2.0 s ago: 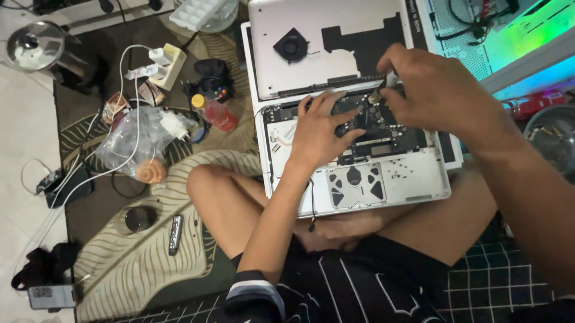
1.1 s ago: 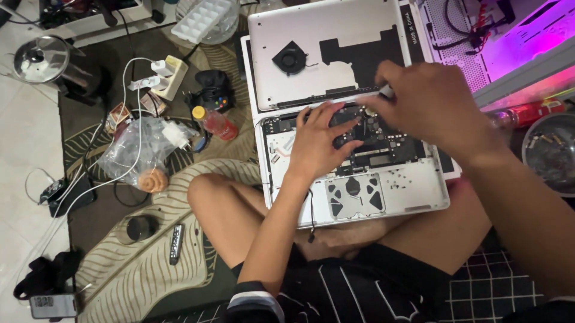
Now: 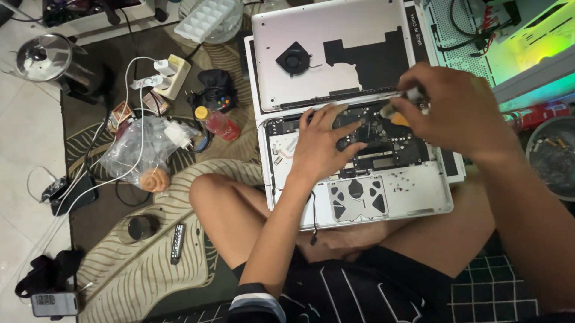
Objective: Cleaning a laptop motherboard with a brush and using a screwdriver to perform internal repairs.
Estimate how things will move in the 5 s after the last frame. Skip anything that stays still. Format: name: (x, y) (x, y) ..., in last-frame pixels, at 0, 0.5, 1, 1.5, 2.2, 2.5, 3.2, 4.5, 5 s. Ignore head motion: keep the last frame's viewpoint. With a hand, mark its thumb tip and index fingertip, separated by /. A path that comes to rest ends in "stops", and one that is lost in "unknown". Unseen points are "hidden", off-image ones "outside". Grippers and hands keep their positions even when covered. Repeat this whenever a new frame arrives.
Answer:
small paintbrush with pale bristles and metal band: (403, 100) (416, 105) (470, 139) (498, 181) (483, 157) (437, 145) (514, 163) (419, 138) (411, 135)
left hand: (364, 145)/(359, 127) (365, 145)/(359, 126) (378, 158)/(374, 144) (434, 200)/(428, 195) (363, 153)/(364, 138) (349, 157)/(359, 148) (354, 161)/(363, 151) (350, 162)/(358, 149) (349, 161)/(357, 151)
right hand: (399, 103)/(408, 92) (414, 111)/(422, 97) (464, 151)/(471, 131) (497, 188)/(505, 174) (476, 160)/(488, 147) (428, 148)/(437, 134) (509, 159)/(516, 139) (414, 135)/(422, 124) (406, 134)/(414, 123)

